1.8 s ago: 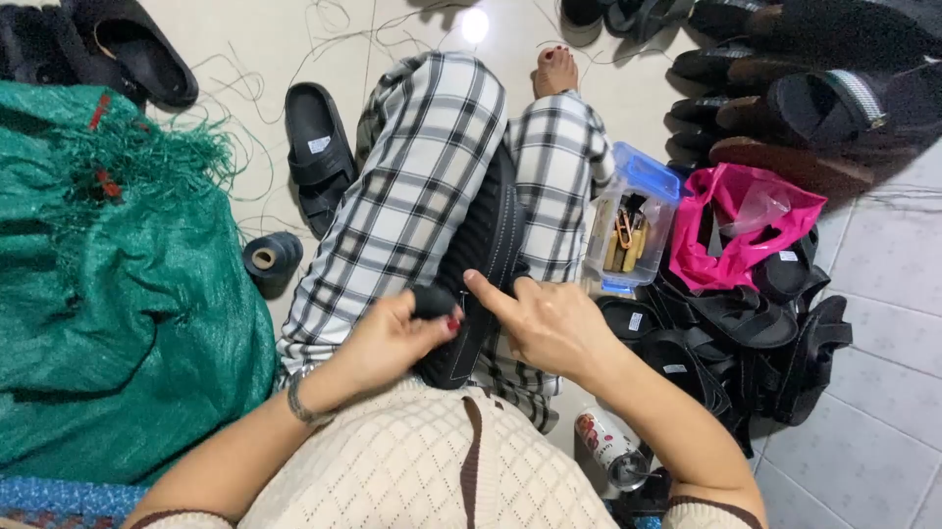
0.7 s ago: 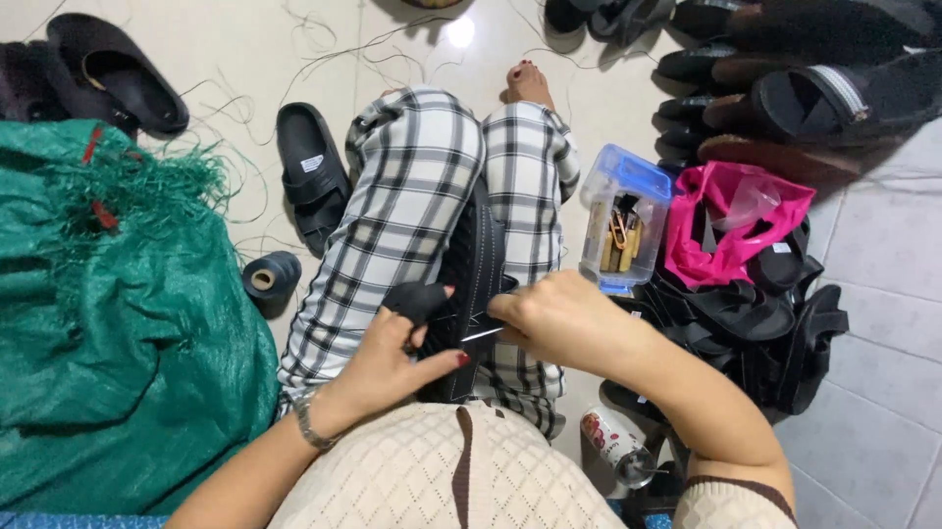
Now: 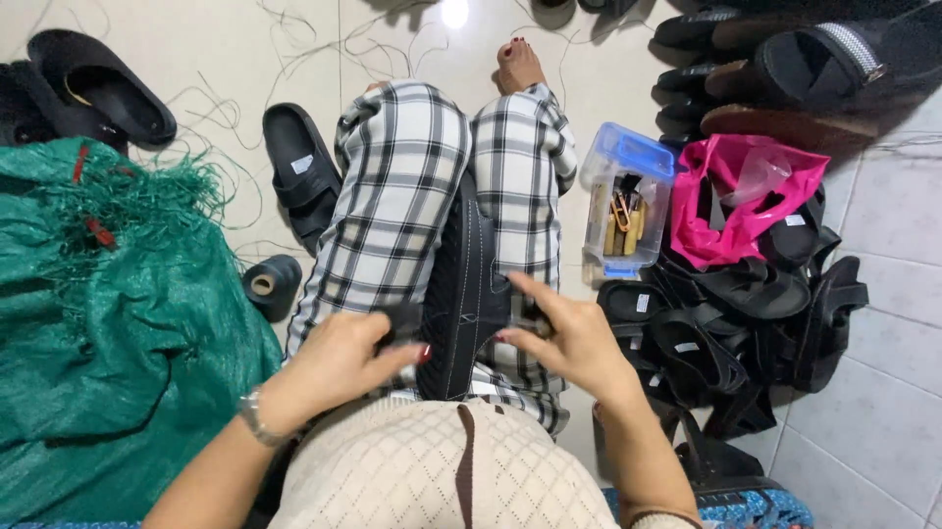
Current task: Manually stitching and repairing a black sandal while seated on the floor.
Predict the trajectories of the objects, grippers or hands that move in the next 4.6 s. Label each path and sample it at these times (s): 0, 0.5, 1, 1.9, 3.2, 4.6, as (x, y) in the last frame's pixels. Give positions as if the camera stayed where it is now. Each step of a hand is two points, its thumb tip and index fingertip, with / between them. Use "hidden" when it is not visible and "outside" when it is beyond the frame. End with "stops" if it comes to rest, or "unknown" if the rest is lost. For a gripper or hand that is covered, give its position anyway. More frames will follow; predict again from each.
wooden-handled stitching awl: (539, 326) (544, 280) (563, 247) (586, 284) (484, 299) (516, 328)
stitching thread: (468, 316) (453, 316) hidden hidden (428, 301) (452, 303)
left hand: (417, 358)/(378, 359) (426, 355)/(385, 374) (195, 284)/(167, 272) (404, 510)/(366, 470) (431, 349)/(445, 241) (442, 349)/(419, 262)
right hand: (507, 333)/(511, 279) (511, 269)/(513, 286) (563, 252)/(560, 233) (589, 290)/(581, 252) (484, 322)/(458, 296) (488, 321)/(474, 315)

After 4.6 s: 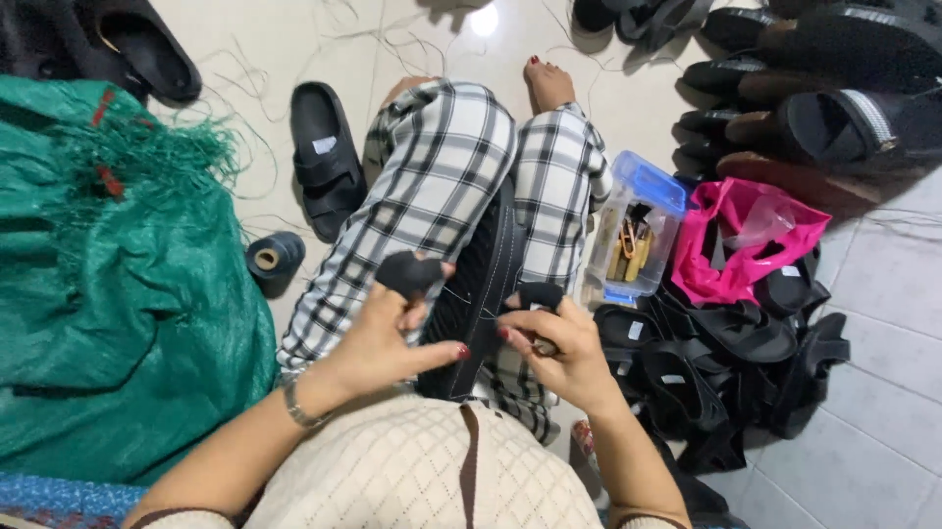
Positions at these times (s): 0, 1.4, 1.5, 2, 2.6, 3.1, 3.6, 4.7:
wooden-handled stitching awl: (539, 344) (585, 317) (569, 322) (573, 285) (535, 306) (534, 304) (523, 301) (540, 321)
stitching thread: (478, 310) (493, 304) (493, 308) (492, 299) (449, 300) (459, 297) (465, 294) (487, 296)
left hand: (462, 354)/(451, 265) (399, 266)/(391, 262) (439, 337)/(390, 336) (457, 348)/(414, 361) (418, 297)/(413, 189) (459, 340)/(483, 238) (466, 322)/(443, 271) (463, 341)/(420, 311)
right hand: (511, 333)/(498, 325) (539, 318)/(548, 255) (539, 323)/(543, 295) (541, 263)/(537, 275) (532, 323)/(503, 289) (540, 331)/(502, 286) (520, 307)/(503, 278) (519, 317)/(516, 303)

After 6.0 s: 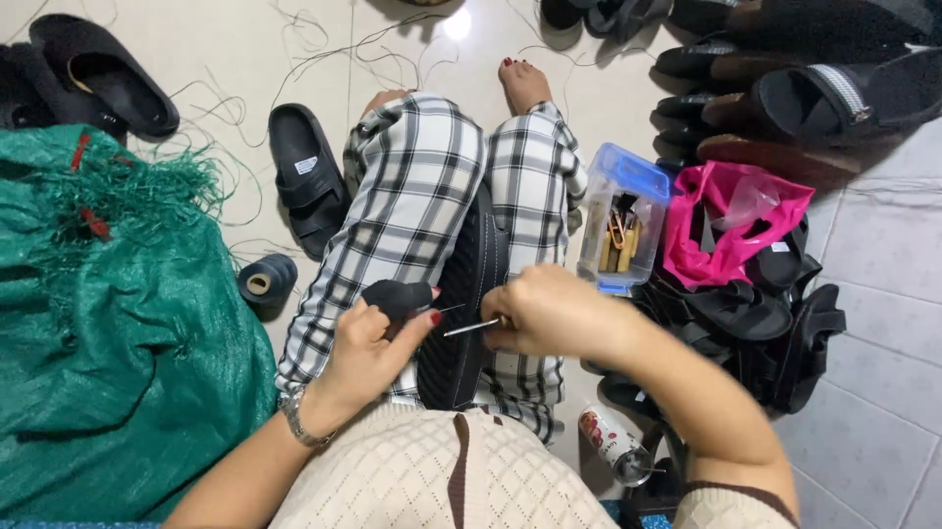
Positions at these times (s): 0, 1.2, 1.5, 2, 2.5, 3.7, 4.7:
wooden-handled stitching awl: (493, 323) (551, 257) (584, 298) (525, 299) (515, 298) (598, 359) (486, 308)
stitching thread: (453, 307) (481, 299) (467, 305) (448, 301) (445, 301) (482, 303) (450, 292)
left hand: (444, 318)/(435, 315) (429, 374)/(390, 394) (255, 250)/(214, 272) (445, 342)/(457, 219) (453, 339)/(469, 236) (468, 338)/(439, 298) (432, 306)/(434, 286)
right hand: (493, 339)/(494, 326) (518, 248)/(524, 255) (572, 297)/(546, 264) (524, 317)/(490, 287) (523, 324)/(487, 290) (586, 357)/(559, 323) (500, 306)/(500, 293)

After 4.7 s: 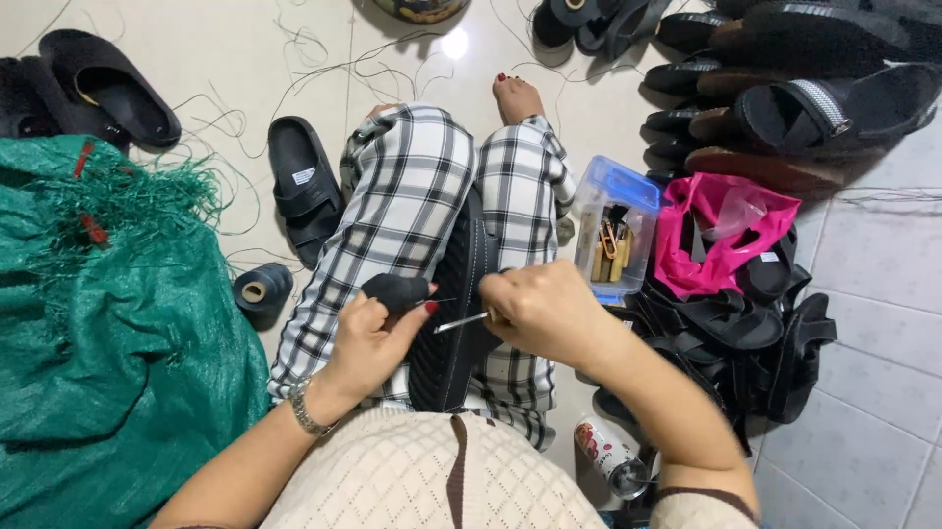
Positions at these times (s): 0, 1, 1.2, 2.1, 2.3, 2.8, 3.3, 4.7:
wooden-handled stitching awl: (483, 316) (561, 261) (573, 255) (520, 300) (518, 301) (509, 304) (491, 293) (515, 310)
stitching thread: (447, 300) (473, 301) (480, 302) (443, 302) (442, 302) (440, 303) (450, 288) (471, 299)
left hand: (430, 314)/(432, 294) (443, 326)/(394, 342) (418, 386)/(380, 412) (449, 342)/(459, 230) (449, 346)/(462, 232) (449, 346)/(468, 240) (418, 325)/(435, 312) (455, 351)/(432, 274)
right hand: (497, 314)/(496, 301) (528, 255)/(532, 270) (542, 241)/(545, 255) (521, 316)/(484, 292) (523, 317)/(481, 289) (507, 319)/(477, 296) (497, 305)/(495, 294) (525, 296)/(519, 305)

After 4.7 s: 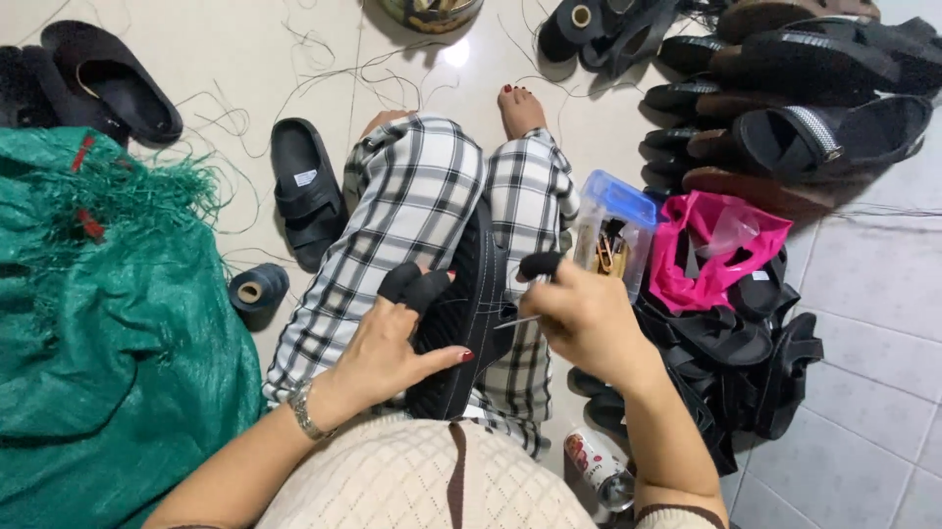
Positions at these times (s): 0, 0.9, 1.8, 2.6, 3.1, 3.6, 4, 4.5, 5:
wooden-handled stitching awl: (527, 319) (548, 321) (569, 309) (536, 302) (512, 294) (520, 298) (588, 332) (583, 321) (687, 264)
stitching thread: (483, 306) (495, 302) (469, 299) (457, 297) (458, 289) (471, 292) (493, 304) (495, 309) (477, 288)
left hand: (463, 357)/(444, 278) (446, 330)/(398, 330) (269, 229)/(223, 241) (461, 340)/(481, 238) (465, 318)/(450, 263) (479, 334)/(467, 301) (469, 323)/(430, 279) (474, 342)/(458, 268) (345, 231)/(331, 286)
right hand: (537, 306)/(531, 314) (519, 338)/(523, 276) (559, 308)/(541, 267) (538, 317)/(495, 287) (514, 299)/(497, 270) (519, 303)/(500, 280) (564, 349)/(560, 290) (556, 345)/(539, 346) (664, 232)/(663, 232)

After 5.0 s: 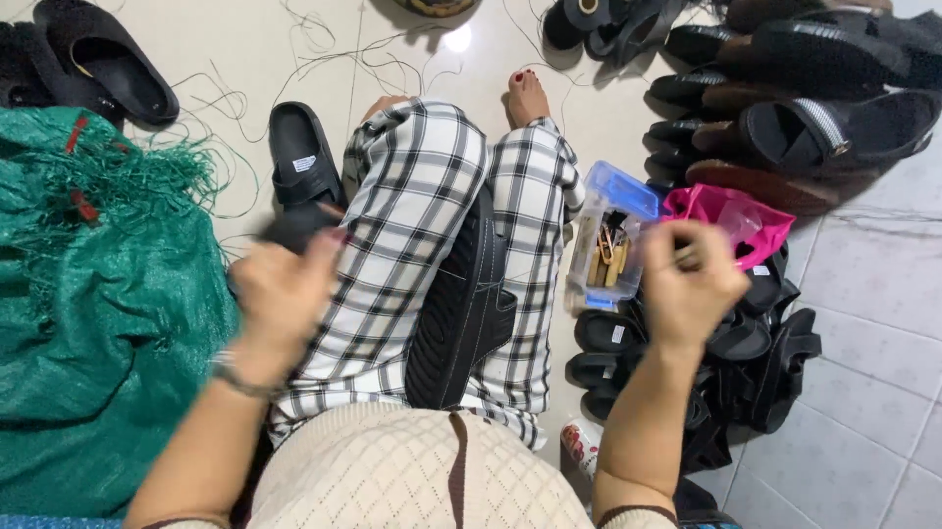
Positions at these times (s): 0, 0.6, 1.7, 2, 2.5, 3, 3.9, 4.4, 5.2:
black sandal with white stitching: (461, 301) (461, 301) (483, 260) (471, 268) (471, 274) (469, 273) (476, 279) stops
wooden-handled stitching awl: (683, 257) (598, 280) (509, 235) (660, 276) (538, 298) (536, 294) (513, 290) (513, 285) (577, 332)
stitching thread: (471, 284) (497, 287) (469, 269) (463, 266) (457, 291) (453, 289) (463, 289) (475, 279) (502, 291)
left hand: (337, 227)/(324, 283) (430, 319)/(458, 303) (459, 354)/(435, 322) (269, 264)/(275, 259) (456, 322)/(483, 213) (455, 321)/(480, 217) (446, 302)/(415, 302) (487, 315)/(442, 314) (478, 308)/(477, 257)
right hand: (660, 225)/(659, 225) (580, 291)/(570, 300) (478, 227)/(507, 165) (639, 281)/(673, 246) (533, 318)/(500, 278) (537, 313)/(497, 274) (514, 298)/(512, 284) (513, 294)/(505, 275) (545, 345)/(532, 352)

